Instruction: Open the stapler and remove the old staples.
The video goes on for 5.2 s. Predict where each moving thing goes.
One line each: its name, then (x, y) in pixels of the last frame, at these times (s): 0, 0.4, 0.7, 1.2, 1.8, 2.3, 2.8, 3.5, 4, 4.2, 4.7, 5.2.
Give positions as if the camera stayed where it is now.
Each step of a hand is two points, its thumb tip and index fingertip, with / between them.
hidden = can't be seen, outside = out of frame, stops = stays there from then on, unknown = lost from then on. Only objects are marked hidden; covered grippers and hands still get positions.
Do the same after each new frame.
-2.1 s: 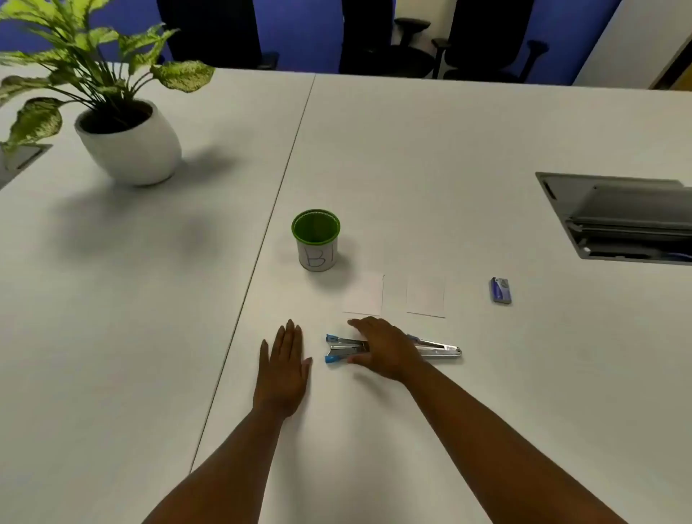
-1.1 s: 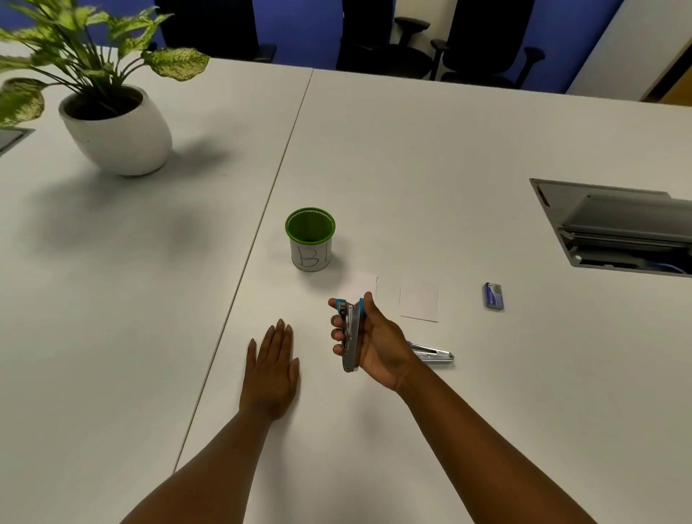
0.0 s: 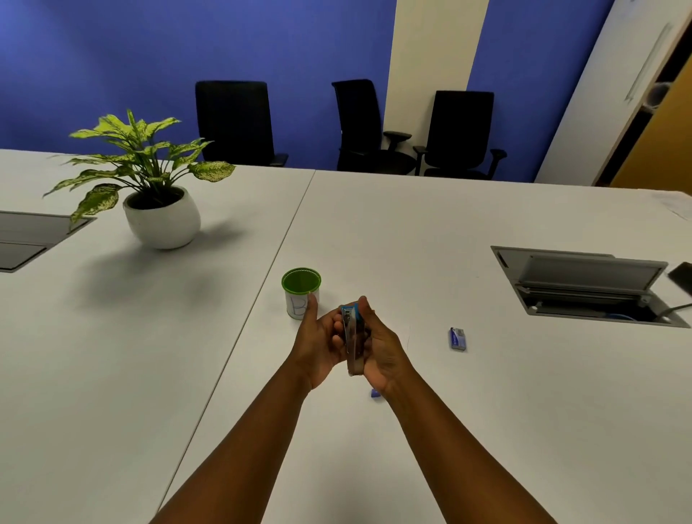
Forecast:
metal stapler with light blue tips: (354, 338) (356, 337) (356, 338) (342, 343) (341, 322) (329, 340) (320, 327) (345, 348) (345, 364) (341, 367) (331, 361) (336, 363)
left hand: (318, 292)/(368, 308) (344, 305)/(361, 309) (343, 311)/(354, 310) (321, 309)/(338, 314) (317, 310)/(338, 320) (290, 296)/(311, 300) (266, 282)/(288, 292) (312, 283)/(336, 292) (315, 302)/(334, 313) (309, 304)/(331, 311) (300, 306)/(316, 311) (327, 298)/(342, 314)
right hand: (360, 300)/(340, 317) (356, 297)/(340, 314) (357, 293)/(354, 301) (349, 300)/(345, 310) (340, 302)/(346, 306) (338, 310)/(343, 307) (340, 364)/(338, 333) (331, 306)/(320, 284) (325, 327)/(329, 327) (326, 331)/(331, 329) (328, 349)/(328, 350) (341, 351)/(316, 364)

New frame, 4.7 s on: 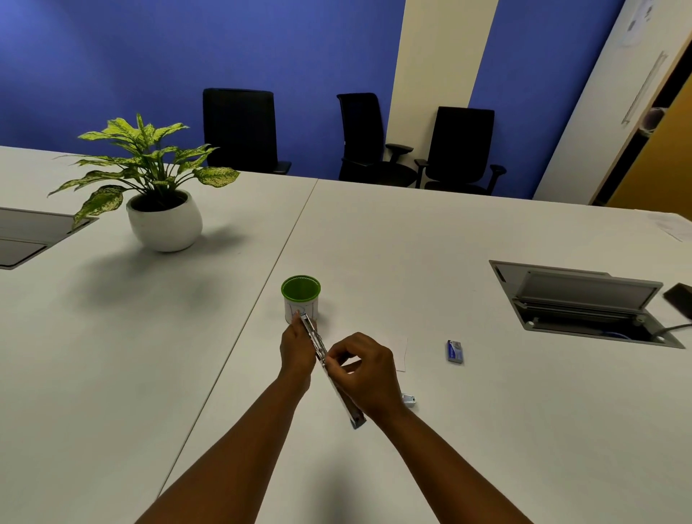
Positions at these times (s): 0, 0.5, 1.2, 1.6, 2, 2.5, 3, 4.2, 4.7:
metal stapler with light blue tips: (329, 370) (334, 371) (344, 374) (346, 373) (346, 373) (339, 413) (340, 409) (320, 418) (342, 397)
left hand: (300, 313)/(316, 318) (327, 306)/(341, 322) (330, 311)/(345, 333) (322, 313)/(346, 321) (317, 326)/(329, 336) (307, 420)/(309, 410) (309, 419)/(311, 408) (307, 438)/(307, 426) (313, 402)/(315, 409)
right hand: (327, 357)/(327, 358) (340, 359)/(315, 372) (344, 358)/(329, 375) (347, 356)/(331, 373) (351, 366)/(338, 384) (343, 405)/(346, 411) (342, 399)/(347, 407) (325, 426)/(326, 412) (346, 383)/(346, 394)

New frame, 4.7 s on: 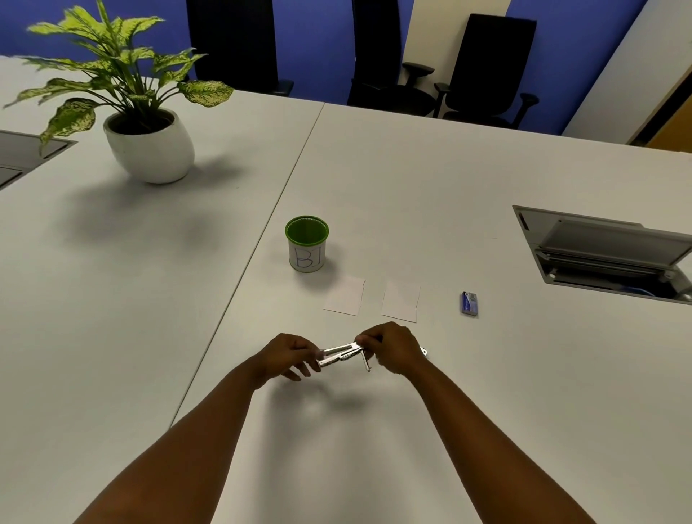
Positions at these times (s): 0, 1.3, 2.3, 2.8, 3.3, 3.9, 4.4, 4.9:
metal stapler with light blue tips: (351, 350) (353, 352) (353, 355) (359, 355) (358, 352) (349, 364) (351, 368) (363, 357)
left hand: (321, 354)/(323, 361) (348, 359)/(341, 349) (343, 356)/(343, 348) (342, 340)/(331, 339) (338, 354)/(335, 346) (332, 350)/(331, 345) (315, 359)/(314, 355) (325, 315)/(339, 321)
right hand: (357, 336)/(356, 347) (357, 338)/(355, 351) (357, 342)/(353, 355) (360, 340)/(357, 356) (360, 338)/(356, 352) (361, 368)/(361, 365) (361, 369)/(362, 373) (362, 341)/(347, 355)

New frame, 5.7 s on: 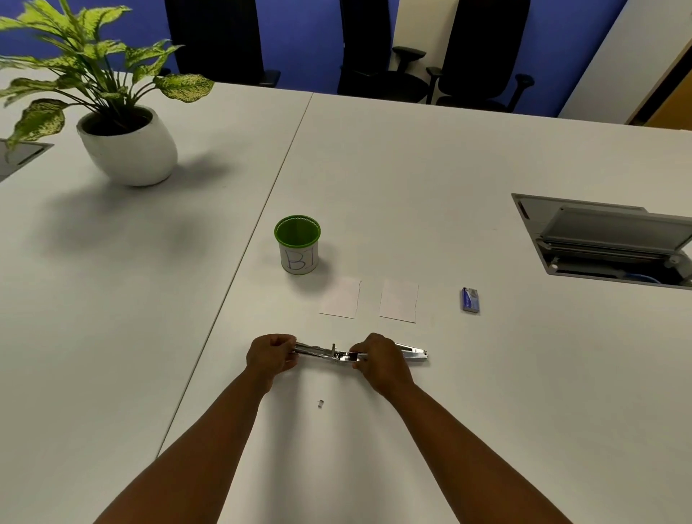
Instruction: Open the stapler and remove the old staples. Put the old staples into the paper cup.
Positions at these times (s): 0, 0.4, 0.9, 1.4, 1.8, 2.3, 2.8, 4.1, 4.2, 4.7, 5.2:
metal stapler with light blue tips: (343, 355) (327, 350) (321, 350) stops
small bunch of old staples: (321, 403) (321, 403) (321, 403) (321, 403) (308, 390) (291, 374) stops
left hand: (293, 341)/(296, 342) (280, 332)/(281, 332) (264, 334)/(268, 331) (260, 362)/(268, 361) (290, 366)/(300, 376) (284, 355)/(300, 368) stops
right hand: (357, 360)/(348, 354) (343, 353)/(337, 345) (319, 401)/(316, 385) (314, 393)/(313, 383) (312, 377)/(307, 372) (320, 386)/(314, 385) (337, 438)/(336, 417) (319, 384)/(314, 384) (319, 383)/(313, 384) (323, 383)/(317, 381) (328, 378)/(321, 382)

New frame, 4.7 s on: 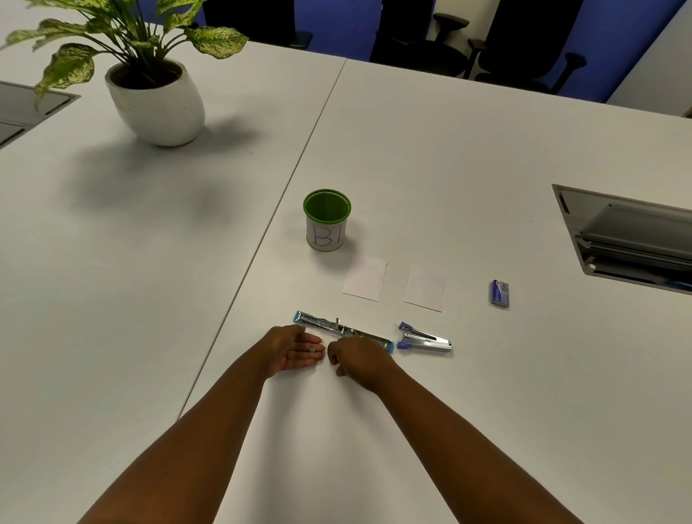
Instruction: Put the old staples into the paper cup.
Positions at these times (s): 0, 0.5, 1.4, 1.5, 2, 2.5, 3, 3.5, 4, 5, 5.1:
right hand: (343, 363)/(337, 360) (349, 359)/(341, 362) (348, 359)/(343, 360) (346, 360)/(342, 361) (348, 365)/(352, 374) (353, 382)/(350, 380) (348, 337)/(348, 338) (342, 371)/(335, 367) (342, 369)/(335, 368) (348, 358)/(343, 359) (349, 359)/(344, 357)

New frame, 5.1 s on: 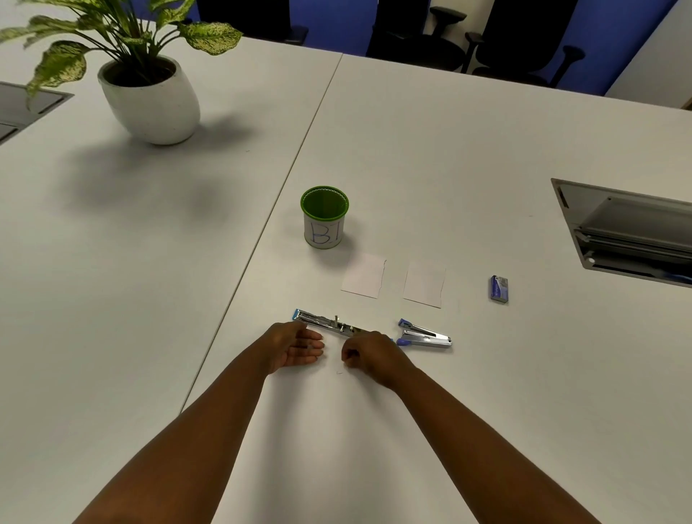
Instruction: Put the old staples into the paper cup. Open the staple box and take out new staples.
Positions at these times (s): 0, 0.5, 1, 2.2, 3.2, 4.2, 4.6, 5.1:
left hand: (307, 327)/(321, 341) (315, 337)/(327, 355) (311, 334)/(324, 350) (328, 345)/(330, 357) (318, 307)/(331, 305) (314, 171)/(324, 193) (319, 169)/(329, 192) (336, 209)/(342, 215)
right hand: (349, 357)/(344, 354) (370, 406)/(363, 394) (348, 363)/(345, 358) (350, 371)/(352, 366) (342, 319)/(346, 318) (351, 248)/(339, 205) (351, 247)/(339, 204) (452, 276)/(459, 255)

